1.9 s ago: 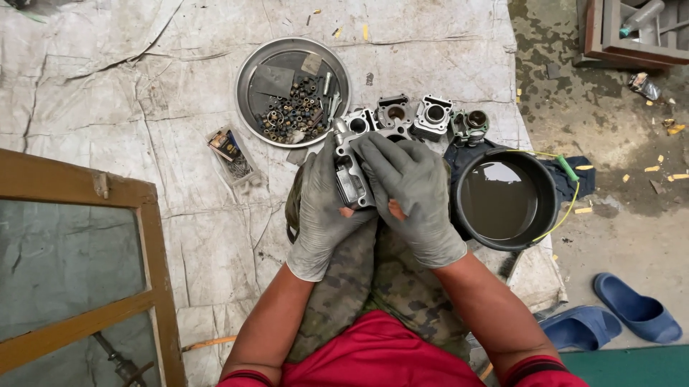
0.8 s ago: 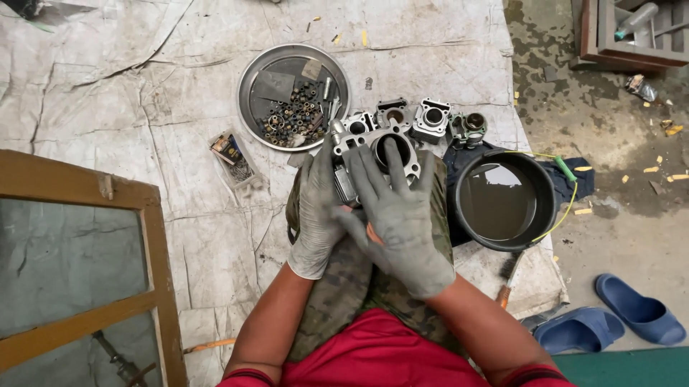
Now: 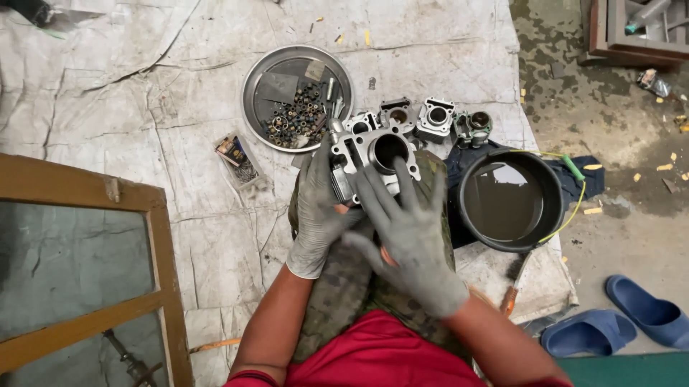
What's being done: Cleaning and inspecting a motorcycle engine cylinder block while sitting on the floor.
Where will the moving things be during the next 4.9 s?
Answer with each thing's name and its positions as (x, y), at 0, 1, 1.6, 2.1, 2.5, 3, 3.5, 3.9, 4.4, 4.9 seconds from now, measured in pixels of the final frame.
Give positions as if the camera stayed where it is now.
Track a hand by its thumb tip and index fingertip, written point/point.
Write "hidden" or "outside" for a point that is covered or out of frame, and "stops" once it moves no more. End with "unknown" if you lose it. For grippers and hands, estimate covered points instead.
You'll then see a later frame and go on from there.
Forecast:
left hand: (370, 194)/(325, 140) (368, 202)/(328, 144) (372, 201)/(328, 138) (378, 211)/(328, 139) (374, 199)/(328, 140) (370, 196)/(330, 140) (376, 202)/(328, 138) (366, 189)/(330, 138) (381, 200)/(328, 134) (386, 202)/(330, 133)
right hand: (342, 238)/(356, 177) (329, 216)/(349, 160) (356, 227)/(358, 187) (337, 226)/(350, 166) (344, 245)/(357, 184) (366, 213)/(356, 184) (340, 179)/(341, 145) (328, 202)/(342, 152) (395, 205)/(383, 188) (386, 213)/(383, 185)

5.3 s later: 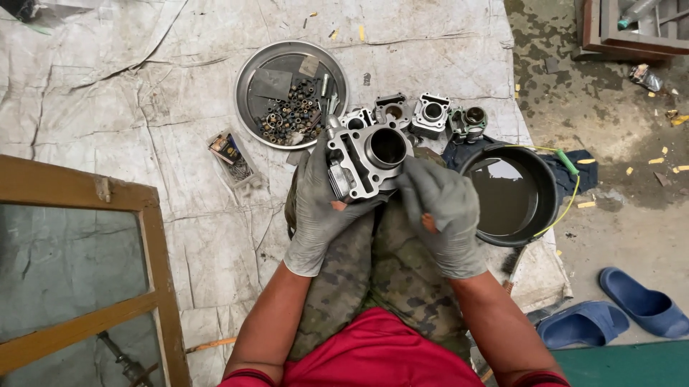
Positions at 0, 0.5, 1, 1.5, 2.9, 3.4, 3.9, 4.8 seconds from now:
small dark sandpaper piece: (399, 181) (393, 179) (382, 185) (408, 166) (386, 184) (406, 168) (372, 187) (390, 177)
right hand: (400, 180)/(402, 165) (402, 181)/(401, 172) (392, 196)/(386, 187) (427, 174)/(420, 160) (414, 222)/(388, 177) (443, 219)/(404, 164) (400, 218)/(376, 184) (415, 208)/(387, 171)

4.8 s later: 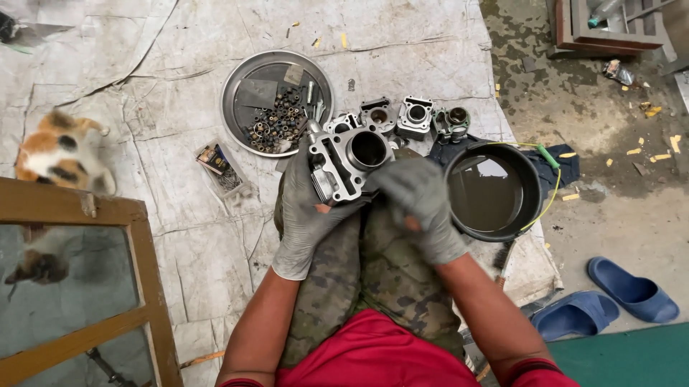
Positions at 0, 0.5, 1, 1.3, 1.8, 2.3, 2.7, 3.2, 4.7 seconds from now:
silver engine cylinder block: (349, 163) (351, 165) (349, 163) (351, 163) (355, 164) (349, 162) (353, 158) (373, 179) (385, 166)
small dark sandpaper piece: (374, 181) (369, 185) (382, 172) (384, 173) (355, 189) (373, 179) (365, 178) (389, 200) (414, 185)
left hand: (367, 193)/(309, 137) (372, 199)/(308, 140) (343, 153)/(297, 130) (377, 194)/(306, 138) (366, 190)/(312, 135) (368, 197)/(309, 140) (370, 191)/(318, 130) (388, 210)/(333, 139) (406, 198)/(349, 135)
right hand: (398, 209)/(371, 175) (391, 209)/(371, 180) (398, 209)/(380, 168) (398, 208)/(387, 166) (375, 220)/(357, 186) (397, 223)/(372, 172) (387, 212)/(367, 175) (413, 215)/(395, 187) (425, 227)/(415, 181)

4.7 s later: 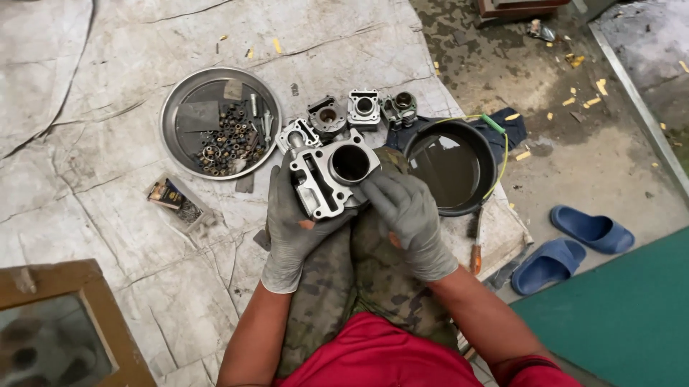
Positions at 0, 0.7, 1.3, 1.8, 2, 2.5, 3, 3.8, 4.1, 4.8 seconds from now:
small dark sandpaper piece: (363, 190) (363, 189) (340, 203) (367, 186) (334, 203) (346, 209) (340, 201) (336, 201) (395, 176) (385, 166)
left hand: (360, 203)/(287, 153) (353, 192)/(269, 153) (357, 200)/(291, 152) (359, 193)/(292, 147) (355, 194)/(292, 150) (351, 193)/(290, 148) (354, 193)/(291, 147) (353, 187)/(294, 148) (358, 206)/(289, 148) (357, 205)/(292, 141)
right hand: (383, 230)/(364, 185) (387, 211)/(366, 180) (370, 223)/(344, 197) (401, 216)/(374, 179) (364, 218)/(333, 197) (373, 219)/(345, 200) (367, 220)/(344, 193) (359, 210)/(336, 191) (401, 187)/(393, 171) (399, 182)/(391, 162)

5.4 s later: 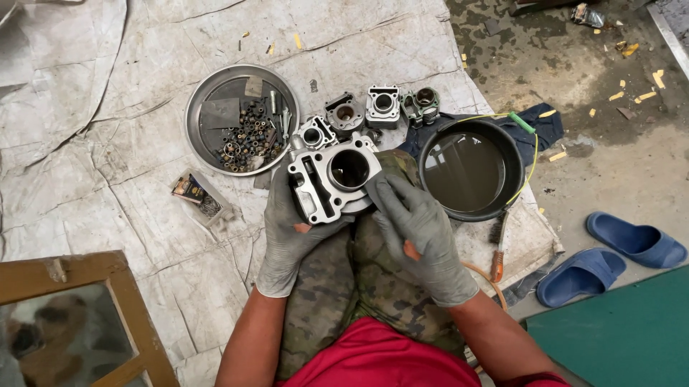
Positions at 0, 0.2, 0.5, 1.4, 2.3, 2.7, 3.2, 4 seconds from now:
small dark sandpaper piece: (374, 189) (380, 188) (373, 190) (370, 154) (356, 139) (349, 129) (351, 130) (358, 136)
left hand: (350, 218)/(285, 152) (355, 217)/(289, 151) (353, 218)/(287, 150) (358, 206)/(289, 144) (363, 207)/(293, 143) (359, 211)/(294, 144) (360, 215)/(291, 149) (357, 219)/(287, 155)
right hand: (378, 214)/(377, 185) (381, 204)/(383, 180) (359, 218)/(367, 175) (374, 198)/(362, 154) (362, 189)/(354, 143) (351, 173)/(347, 130) (358, 174)/(351, 130) (360, 184)/(356, 134)

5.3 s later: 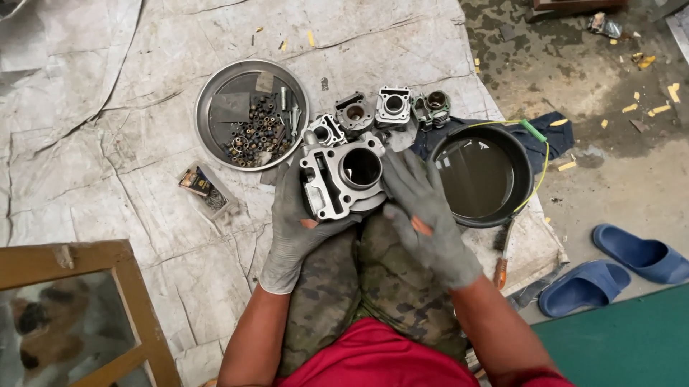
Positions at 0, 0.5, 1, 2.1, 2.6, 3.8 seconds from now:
silver engine cylinder block: (343, 178) (344, 177) (348, 180) (366, 188) stops
small dark sandpaper piece: (385, 168) (384, 149) (365, 132) (422, 196) (398, 199) (399, 170)
left hand: (366, 216)/(302, 145) (366, 214)/(303, 140) (358, 224)/(308, 139) (338, 148)/(342, 151) (342, 136)/(348, 137) (341, 138)/(351, 141)
right hand: (382, 213)/(377, 162) (373, 192)/(373, 148) (360, 138)/(354, 123) (437, 201)/(433, 183) (398, 227)/(396, 196) (389, 233)/(390, 182)

